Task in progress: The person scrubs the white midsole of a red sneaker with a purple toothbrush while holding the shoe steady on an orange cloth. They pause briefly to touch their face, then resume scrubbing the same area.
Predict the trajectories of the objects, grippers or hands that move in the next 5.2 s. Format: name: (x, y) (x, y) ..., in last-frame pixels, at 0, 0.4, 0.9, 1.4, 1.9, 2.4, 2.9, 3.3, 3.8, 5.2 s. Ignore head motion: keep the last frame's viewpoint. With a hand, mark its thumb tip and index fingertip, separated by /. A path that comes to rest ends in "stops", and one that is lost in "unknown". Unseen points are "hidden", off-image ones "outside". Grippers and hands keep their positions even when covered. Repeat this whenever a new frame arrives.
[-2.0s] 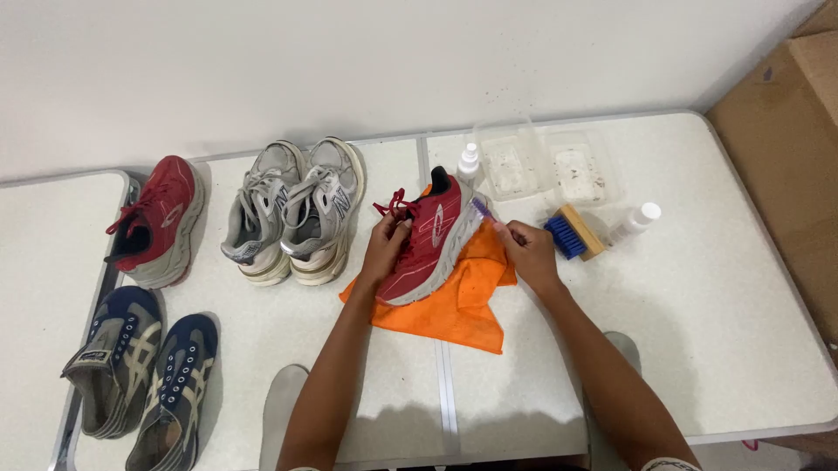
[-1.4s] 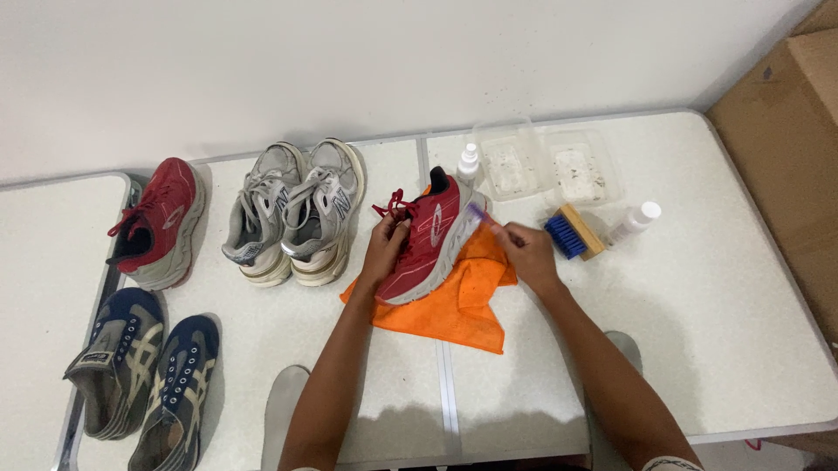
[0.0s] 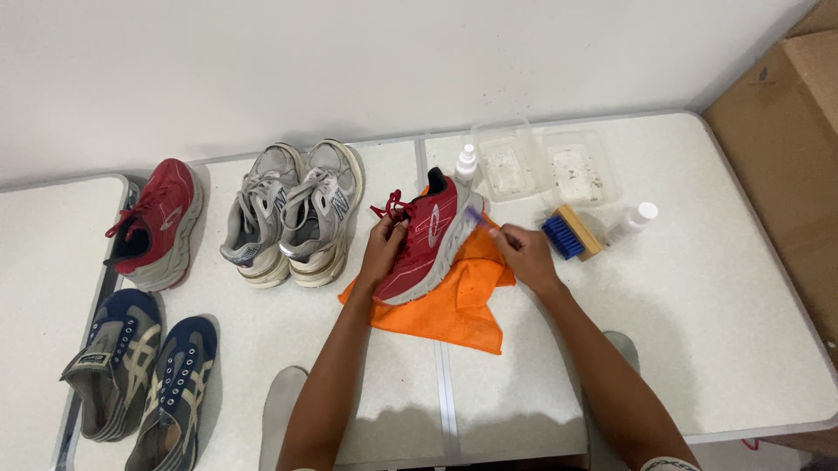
purple toothbrush: (487, 225) (479, 237) (490, 221) (486, 222) (476, 236) (486, 221) (484, 232) (492, 222) (477, 242) (478, 245)
right hand: (492, 233)/(502, 249) (482, 241)/(495, 259) (495, 229)/(500, 249) (491, 229)/(495, 247) (477, 240)/(483, 257) (491, 228)/(484, 237) (489, 237)/(495, 254) (497, 228)/(504, 251) (477, 243)/(497, 264) (476, 246)/(495, 265)

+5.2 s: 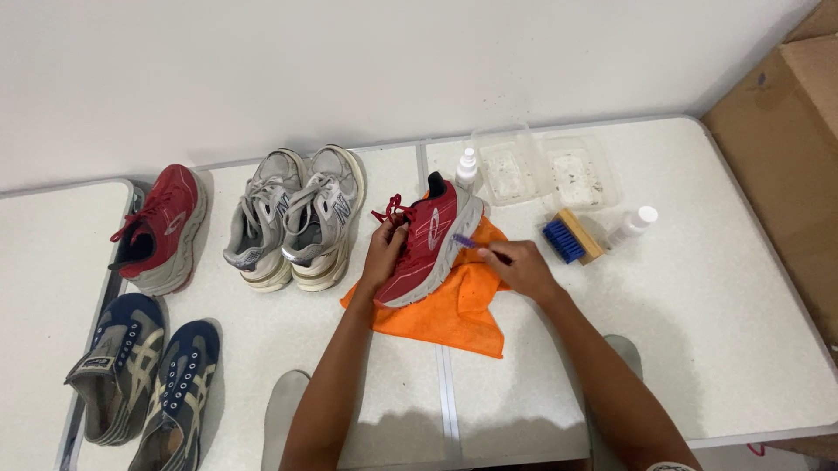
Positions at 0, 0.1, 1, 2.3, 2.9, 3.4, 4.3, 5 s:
purple toothbrush: (478, 247) (490, 229) (481, 239) (490, 228) (485, 234) (481, 240) (484, 237) (479, 243)
right hand: (476, 248)/(495, 267) (491, 237)/(501, 252) (493, 231)/(507, 267) (497, 234)/(509, 257) (492, 237)/(506, 261) (485, 240)/(503, 264) stops

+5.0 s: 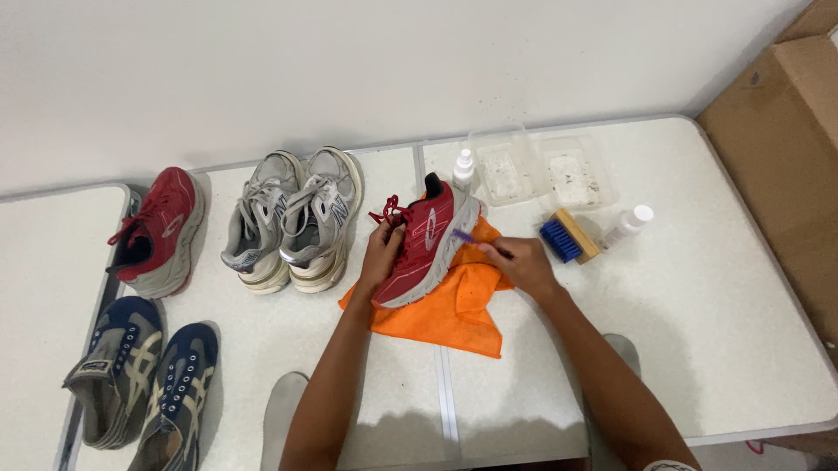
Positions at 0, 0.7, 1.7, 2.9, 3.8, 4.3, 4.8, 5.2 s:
purple toothbrush: (477, 243) (490, 227) (493, 224) (488, 228) (478, 242) (492, 228) (482, 235) (492, 223)
right hand: (479, 242)/(501, 263) (500, 235)/(506, 253) (500, 231)/(507, 253) (492, 231)/(507, 257) (479, 243)/(497, 261) (496, 233)/(506, 256) (485, 238)/(498, 259) (499, 230)/(507, 254)

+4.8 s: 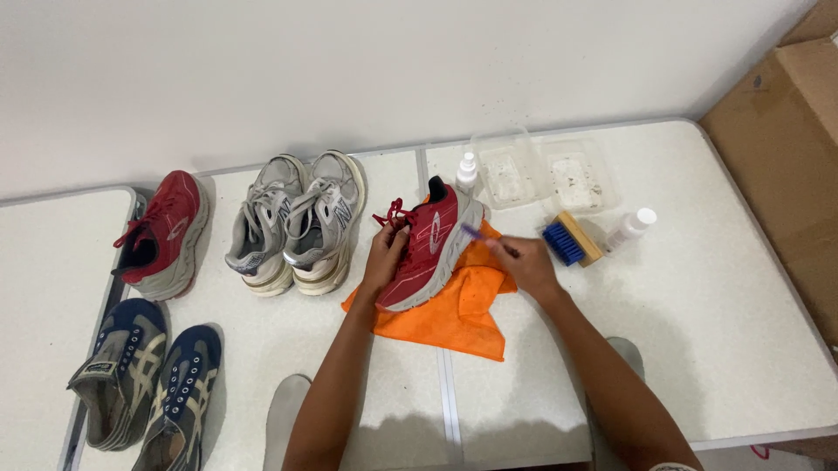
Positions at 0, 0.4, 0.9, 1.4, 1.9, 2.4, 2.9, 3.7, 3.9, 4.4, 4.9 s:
purple toothbrush: (484, 238) (495, 226) (478, 243) (495, 227) (489, 232) (483, 241) (497, 224) (481, 244) (498, 224) (485, 237) (490, 233)
right hand: (487, 242)/(501, 262) (501, 234)/(510, 257) (479, 240)/(498, 262) (504, 236)/(506, 253) (494, 238)/(499, 249) (483, 242)/(492, 258) (503, 231)/(509, 252) (484, 241)/(498, 265) (506, 230)/(511, 252) (483, 241)/(499, 264) (493, 238)/(503, 258)

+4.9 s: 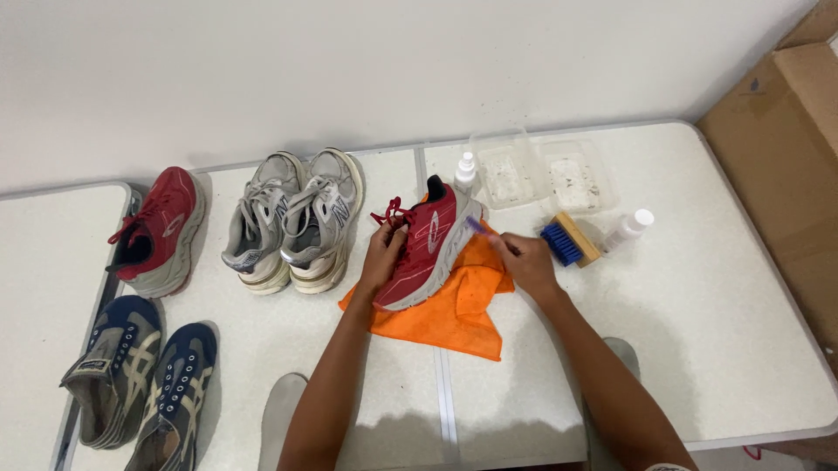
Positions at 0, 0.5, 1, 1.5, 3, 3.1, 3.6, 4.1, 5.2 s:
right hand: (491, 239)/(501, 259) (506, 232)/(508, 247) (483, 237)/(495, 262) (494, 237)/(496, 254) (500, 235)/(495, 227) (500, 234)/(497, 236) (485, 242)/(499, 252) (491, 232)/(503, 247) (495, 242)/(504, 245)

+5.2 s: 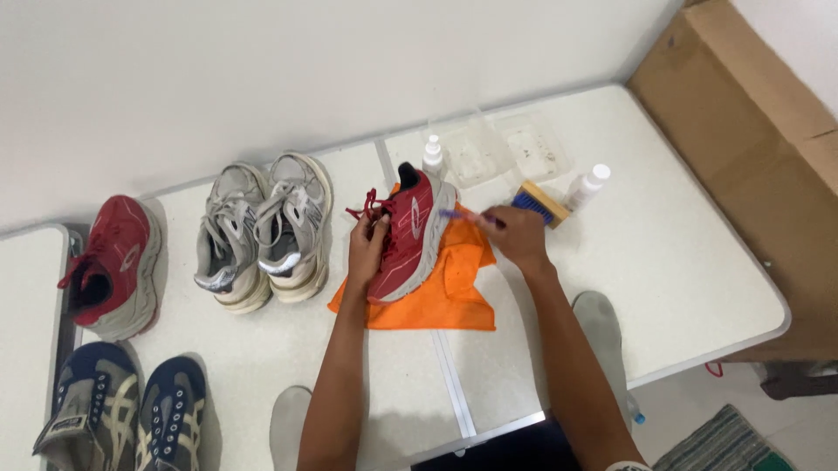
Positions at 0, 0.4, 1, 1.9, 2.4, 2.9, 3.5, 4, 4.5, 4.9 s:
purple toothbrush: (469, 217) (470, 218) (470, 214) (479, 203) (474, 213) (473, 205) (469, 205) (463, 215) (468, 210) (467, 208)
right hand: (474, 217)/(483, 218) (474, 218)/(484, 219) (474, 212)/(477, 215) (484, 204)/(499, 211) (476, 211)/(486, 216) (478, 207)/(484, 214) (473, 209)/(476, 211) (464, 218)/(470, 218) (472, 214)/(477, 214) (472, 214)/(475, 213)

